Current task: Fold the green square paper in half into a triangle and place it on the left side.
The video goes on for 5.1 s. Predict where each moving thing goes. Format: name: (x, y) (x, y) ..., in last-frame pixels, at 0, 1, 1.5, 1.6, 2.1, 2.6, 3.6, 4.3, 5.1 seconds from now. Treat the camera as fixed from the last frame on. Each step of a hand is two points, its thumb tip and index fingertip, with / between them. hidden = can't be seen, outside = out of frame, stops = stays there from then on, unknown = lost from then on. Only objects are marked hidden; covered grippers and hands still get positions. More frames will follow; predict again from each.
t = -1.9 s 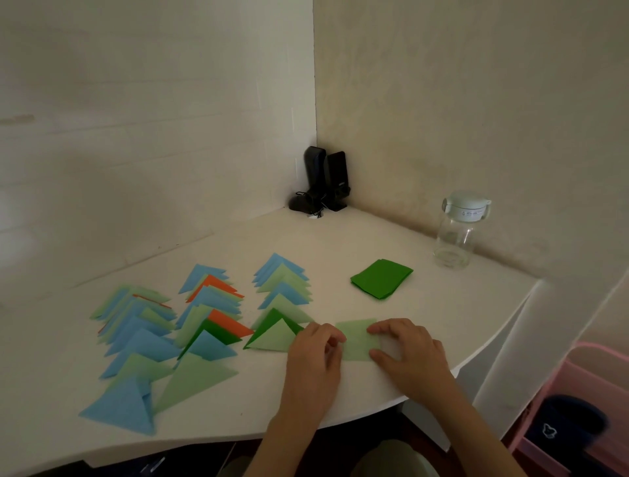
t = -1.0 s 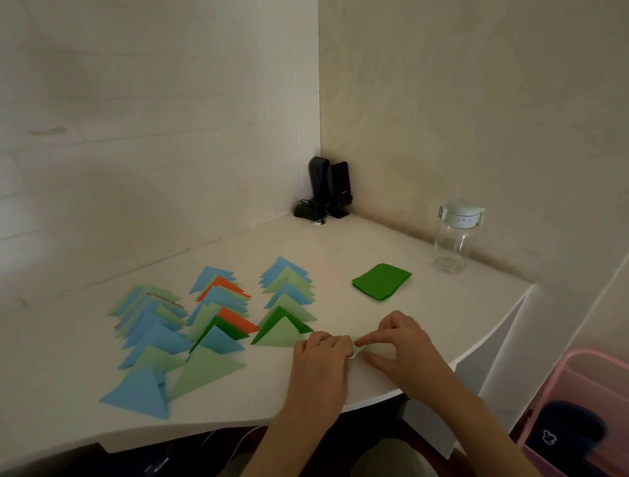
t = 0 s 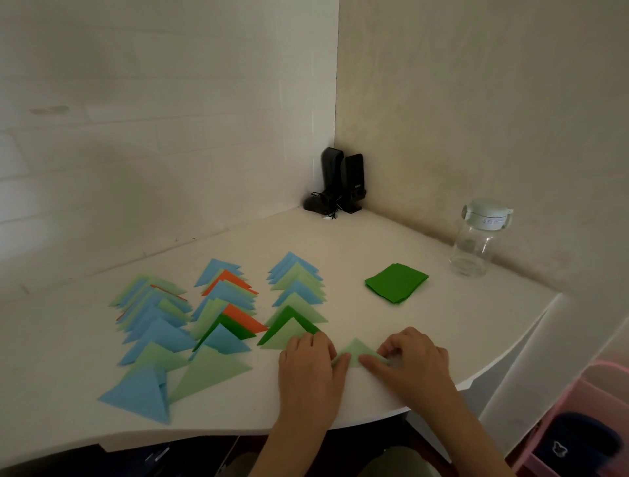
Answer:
light green paper sheet: (357, 353) (358, 355) (326, 355) (310, 353) (287, 353) stops
green paper sheet: (396, 282) (396, 282) (396, 282) (396, 282) (396, 282) (396, 282) (402, 271) (403, 296) (395, 303)
left hand: (350, 351)/(334, 359) (355, 348)/(353, 332) (314, 348)/(317, 344) (301, 346)/(302, 343) (283, 357)/(282, 338) (349, 341)/(357, 323) (360, 314)/(367, 311) (376, 316)/(384, 297) (380, 313)/(378, 311)
right hand: (360, 352)/(382, 356) (375, 359)/(381, 350) (346, 349)/(353, 357) (330, 348)/(339, 355) (369, 320)/(368, 313) (389, 295)/(390, 283) (391, 285)/(399, 286) (392, 312)/(392, 313) (389, 319)/(389, 304)

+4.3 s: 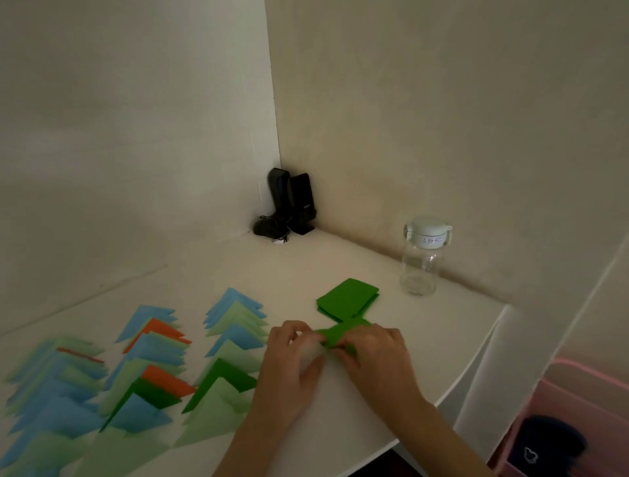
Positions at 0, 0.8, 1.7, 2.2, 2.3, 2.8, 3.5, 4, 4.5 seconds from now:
green paper sheet: (346, 332) (341, 339) (339, 339) (329, 343) (329, 342) (330, 344) (334, 349) (330, 347) (325, 345)
left hand: (320, 355)/(327, 335) (326, 351)/(323, 349) (319, 355)/(324, 353) (328, 351)/(313, 335) (329, 350)/(312, 334) (319, 346)/(314, 332) (315, 353)/(325, 351) (333, 355)/(335, 345) (317, 348)/(307, 350)
right hand: (334, 351)/(335, 352) (336, 357)/(334, 340) (335, 351)/(338, 346) (338, 354)/(341, 356) (336, 354)/(341, 356) (340, 354)/(343, 345) (350, 339)/(346, 324) (349, 346)/(335, 340) (336, 346)/(344, 353)

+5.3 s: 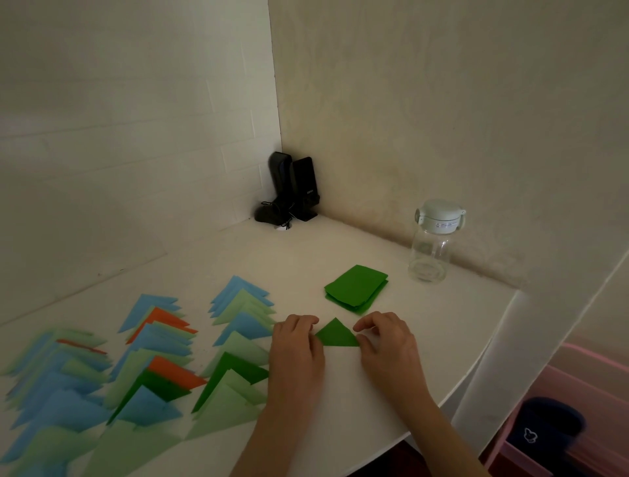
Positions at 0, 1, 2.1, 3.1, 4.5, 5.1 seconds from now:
green paper sheet: (336, 334) (299, 301) stops
green paper sheet: (356, 285) (356, 285) (357, 282) (354, 323) (338, 326) (340, 329)
left hand: (310, 332)/(318, 319) (282, 291)/(286, 283) (318, 324)/(323, 313) (349, 334)/(336, 336) (333, 335)/(337, 337) (342, 335)/(327, 318)
right hand: (363, 339)/(354, 330) (364, 332)/(361, 328) (359, 302)/(357, 298) (348, 342)/(354, 318) (361, 337)/(356, 336) (344, 342)/(358, 349)

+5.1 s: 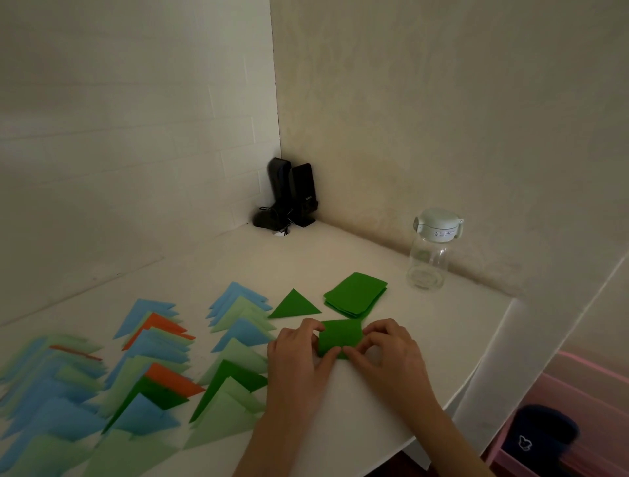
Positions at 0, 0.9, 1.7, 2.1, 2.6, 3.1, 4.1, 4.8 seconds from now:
green paper sheet: (340, 336) (343, 336) (344, 344) (345, 342) (344, 344) (346, 343) (301, 318) (292, 319)
left hand: (341, 342)/(327, 325) (325, 347)/(335, 351) (328, 353)/(333, 346) (340, 343)/(326, 345) (326, 339)/(327, 335) (315, 340)/(325, 336) (288, 306)/(289, 307) (329, 343)/(335, 341)
right hand: (344, 350)/(357, 357) (362, 339)/(348, 325) (343, 352)/(350, 341) (352, 343)/(360, 344) (354, 346)/(359, 334) (367, 349)/(359, 335) (348, 316)/(353, 295) (363, 321)/(363, 329)

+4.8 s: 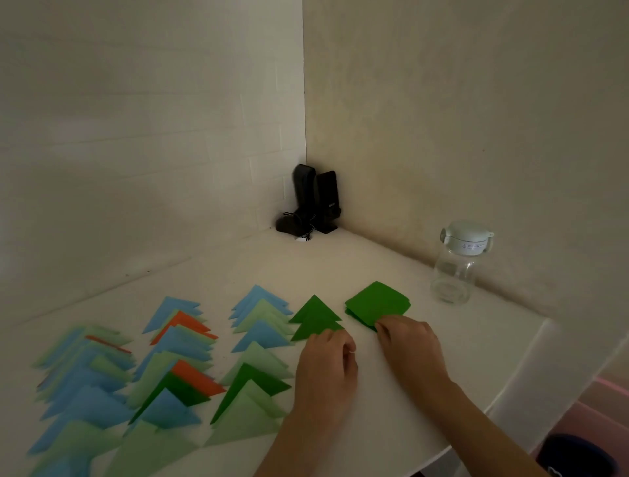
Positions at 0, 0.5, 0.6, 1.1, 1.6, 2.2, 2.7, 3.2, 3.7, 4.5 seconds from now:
green paper sheet: (377, 304) (378, 310) (377, 318) (377, 339) (378, 340) (379, 343) (376, 346) (367, 351) (367, 349) (378, 352)
left hand: (349, 352)/(356, 350) (352, 355)/(356, 346) (357, 357)/(359, 336) (372, 365)/(369, 359) (371, 357)/(365, 355) (345, 361)/(363, 351) (368, 362)/(368, 362) (371, 359)/(362, 341) (366, 357)/(355, 336) (390, 373)/(383, 369)
right hand: (384, 332)/(384, 340) (381, 332)/(382, 334) (377, 342)/(384, 344) (372, 363)/(377, 365) (376, 363)/(376, 350) (366, 373)/(374, 367) (379, 361)/(383, 365) (382, 362)/(389, 366) (371, 362)/(388, 358) (402, 356)/(388, 337)

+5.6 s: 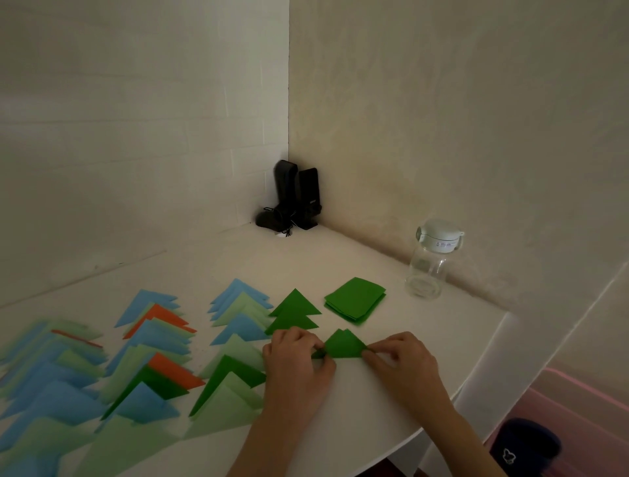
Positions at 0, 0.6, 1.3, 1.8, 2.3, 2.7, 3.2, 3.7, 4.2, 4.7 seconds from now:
green paper sheet: (343, 345) (342, 341) (350, 345) (351, 349) (302, 327) (316, 320) (315, 323) (282, 327) stops
green paper sheet: (355, 298) (355, 298) (355, 298) (355, 298) (355, 298) (355, 298) (357, 298) (358, 302) (357, 306) (363, 347)
left hand: (329, 354)/(326, 350) (335, 338)/(321, 337) (332, 337)/(326, 317) (328, 341)/(332, 324) (292, 320)/(288, 305) (307, 335)/(309, 304) (315, 346)/(317, 326) (317, 347)/(326, 335) (322, 345)/(330, 331) (334, 367)/(343, 361)
right hand: (360, 348)/(360, 347) (346, 342)/(366, 339) (372, 345)/(374, 332) (374, 344)/(374, 334) (371, 340)/(373, 337) (364, 326)/(370, 316) (348, 316)/(357, 296) (356, 315)/(354, 321) (359, 319)/(368, 318) (341, 383)/(346, 377)

